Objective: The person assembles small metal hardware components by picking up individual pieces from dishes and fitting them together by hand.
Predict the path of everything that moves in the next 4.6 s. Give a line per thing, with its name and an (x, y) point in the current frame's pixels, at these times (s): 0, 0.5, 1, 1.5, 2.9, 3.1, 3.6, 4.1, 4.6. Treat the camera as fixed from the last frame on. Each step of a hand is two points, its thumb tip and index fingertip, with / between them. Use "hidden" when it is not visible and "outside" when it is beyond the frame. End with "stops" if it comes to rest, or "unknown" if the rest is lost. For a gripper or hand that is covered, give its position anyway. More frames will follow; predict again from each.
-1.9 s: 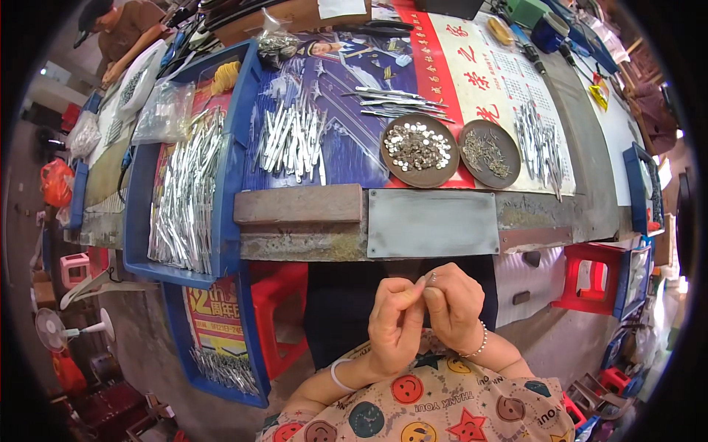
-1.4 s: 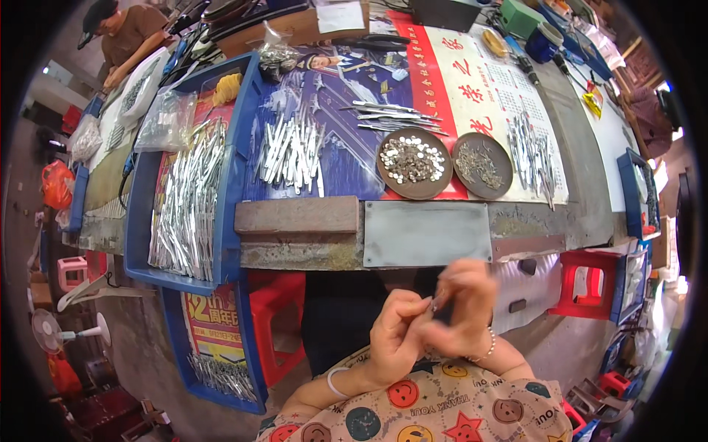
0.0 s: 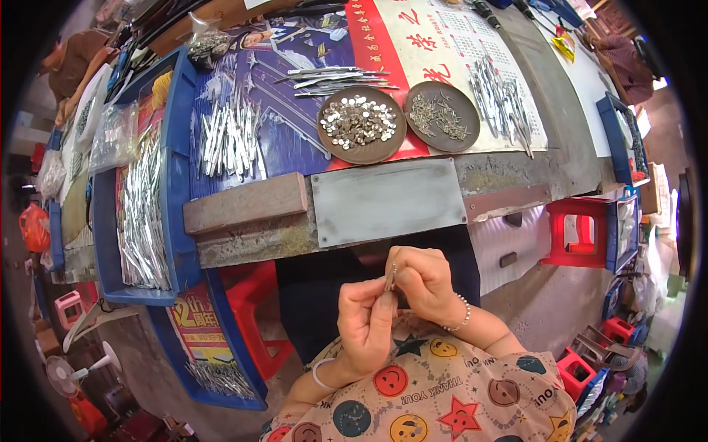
metal tweezers: (391, 280) (403, 293) (389, 265) hidden hidden hidden hidden hidden hidden
metal tweezers: hidden hidden hidden hidden (423, 217) (420, 256) (392, 252) (386, 251) (385, 248)
left hand: (388, 298)/(382, 284) (388, 301)/(398, 292) (369, 276)/(379, 264) (268, 134)/(260, 126) (407, 215)/(404, 213) (413, 261)/(417, 254) (384, 244)/(399, 239) (377, 234)/(390, 227) (376, 243)/(390, 237)
right hand: (386, 276)/(394, 281) (412, 264)/(411, 278) (416, 258)/(411, 266) (429, 229)/(431, 233) (454, 229)/(449, 205) (437, 251)/(432, 244) (460, 131)/(461, 117) (450, 121)/(454, 117) (456, 102)/(456, 102)

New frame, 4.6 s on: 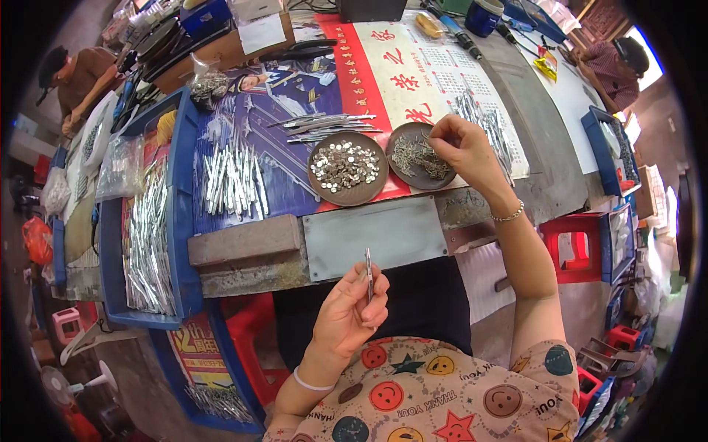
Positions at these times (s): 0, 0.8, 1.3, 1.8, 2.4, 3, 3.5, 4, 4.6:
metal tweezers: (368, 281) (366, 280) (362, 275) (372, 290) (360, 299) (339, 305) (318, 292) (352, 297) (371, 288)
left hand: (360, 277)/(372, 271) (357, 278)/(367, 281) (359, 285)/(360, 294) (364, 297)/(365, 303) (354, 306)/(365, 300) (337, 311)/(343, 301) (327, 305)/(328, 298) (352, 305)/(355, 297) (363, 301)/(366, 287)
right hand: (434, 141)/(435, 141) (381, 275)/(372, 268) (372, 287)/(372, 273) (381, 299)/(383, 290) (366, 285)/(362, 277) (351, 211)/(343, 195) (330, 208)/(332, 203) (351, 210)/(347, 202) (392, 305)/(390, 295)

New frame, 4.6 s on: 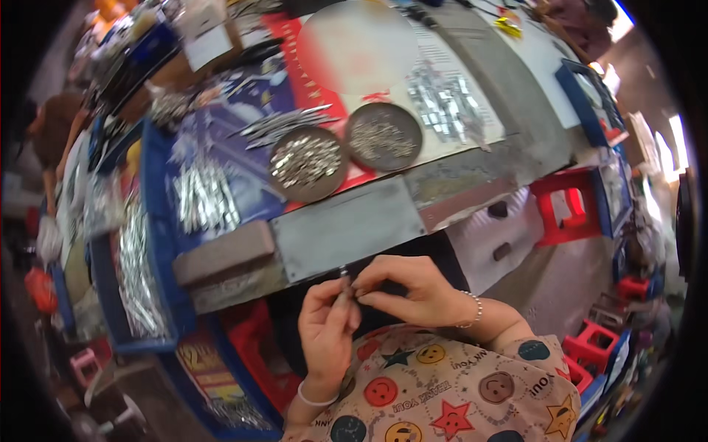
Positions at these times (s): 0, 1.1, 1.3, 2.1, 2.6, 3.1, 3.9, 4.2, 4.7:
metal tweezers: (346, 284) (342, 295) (337, 296) (368, 302) (349, 308) (354, 320) (342, 310) (351, 309) (358, 318)
left hand: (342, 298)/(343, 283) (349, 309)/(340, 294) (342, 310)/(332, 295) (369, 317)/(363, 304) (352, 320)/(339, 313) (353, 329)/(345, 324) (347, 327)/(339, 310) (353, 324)/(346, 311) (351, 321)/(358, 313)
right hand: (369, 298)/(364, 289) (347, 301)/(348, 294) (343, 299)/(342, 291) (365, 298)/(375, 264) (355, 298)/(356, 297) (350, 307)/(360, 265) (334, 315)/(345, 310) (346, 294)/(358, 304) (344, 300)/(361, 305)

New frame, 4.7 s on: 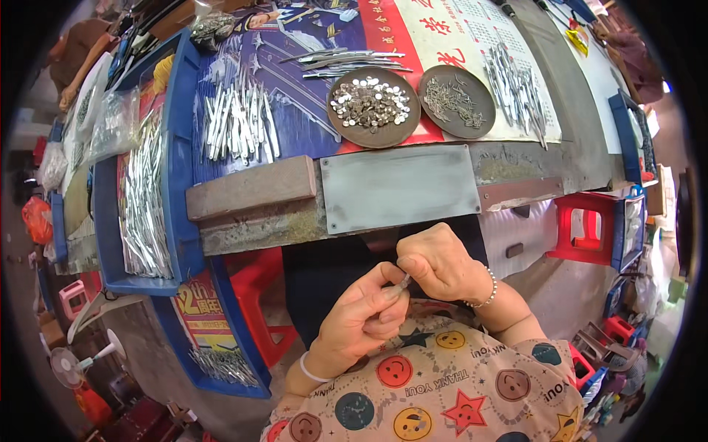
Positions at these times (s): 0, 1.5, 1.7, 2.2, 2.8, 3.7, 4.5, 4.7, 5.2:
metal tweezers: hidden hidden hidden hidden (387, 266) (384, 257) (391, 245) (374, 240) (366, 238)
left hand: (392, 287)/(401, 278) (311, 48)/(306, 42) (311, 58)/(306, 53) (322, 40)/(315, 43) (410, 274)/(407, 259) (383, 261)/(398, 257) (380, 248)/(393, 251) (363, 248)/(378, 251) (363, 254)/(367, 258)
right hand: (397, 262)/(406, 270) (421, 214)/(434, 210) (416, 216)/(431, 212) (422, 203)/(431, 201) (431, 244)/(430, 247) (465, 98)/(468, 95) (421, 205)/(420, 216) (392, 227)/(395, 236) (372, 241)/(383, 243)

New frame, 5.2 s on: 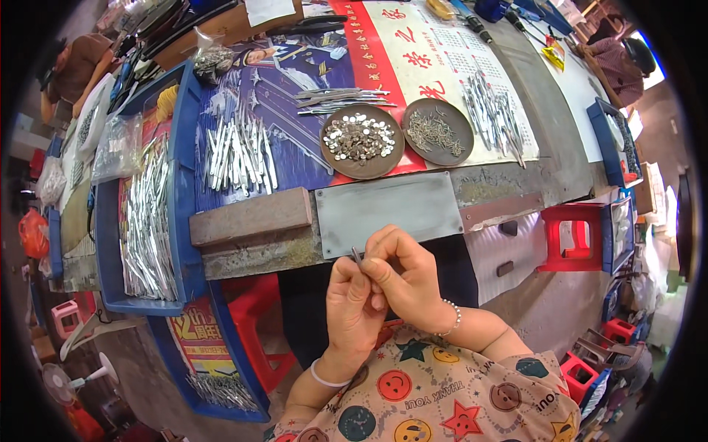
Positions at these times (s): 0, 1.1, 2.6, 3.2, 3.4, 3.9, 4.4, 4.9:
metal tweezers: (358, 261) (354, 267) (365, 282) (375, 276) (372, 277) (385, 282) (393, 290) (385, 299)
left hand: (357, 275)/(361, 279) (346, 276)/(360, 276) (369, 291)/(369, 293) (367, 289)/(369, 295) unknown
right hand: (364, 263)/(375, 265) (360, 269)/(372, 270) (379, 296)/(390, 285) (379, 287)/(388, 279) (379, 291)/(386, 283) (390, 293)/(393, 285) (396, 299)/(392, 291) (393, 297)/(382, 286)

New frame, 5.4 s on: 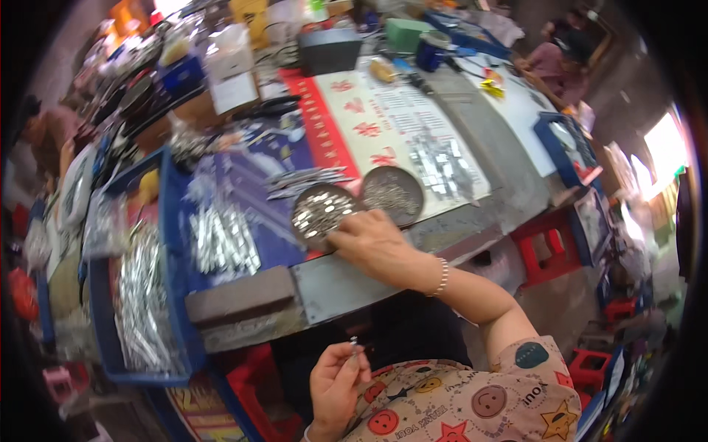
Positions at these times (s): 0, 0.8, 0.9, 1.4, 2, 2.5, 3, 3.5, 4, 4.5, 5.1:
metal tweezers: (355, 348) (360, 352) (361, 349) (373, 341) (373, 340) (362, 330) (368, 326) (368, 339) (350, 339) (359, 341) (377, 352)
left hand: (353, 360)/(356, 350) (362, 362)/(363, 350) (365, 361)/(367, 349) (376, 355)/(379, 343) (378, 351)/(381, 340) (364, 340)/(363, 332) (371, 343)/(371, 332) (373, 351)/(372, 343) (355, 353)/(350, 343) (366, 357)/(365, 349) (380, 361)/(376, 353)
right hand: (345, 251)/(338, 243) (359, 305)/(362, 299) (368, 317)/(370, 311) (382, 331)/(378, 326) (375, 337)/(369, 328) (381, 347)/(380, 341) (377, 344)/(379, 335) (372, 346)/(372, 338) (361, 347)/(364, 338) (357, 351)/(369, 344) (375, 337)/(406, 292)

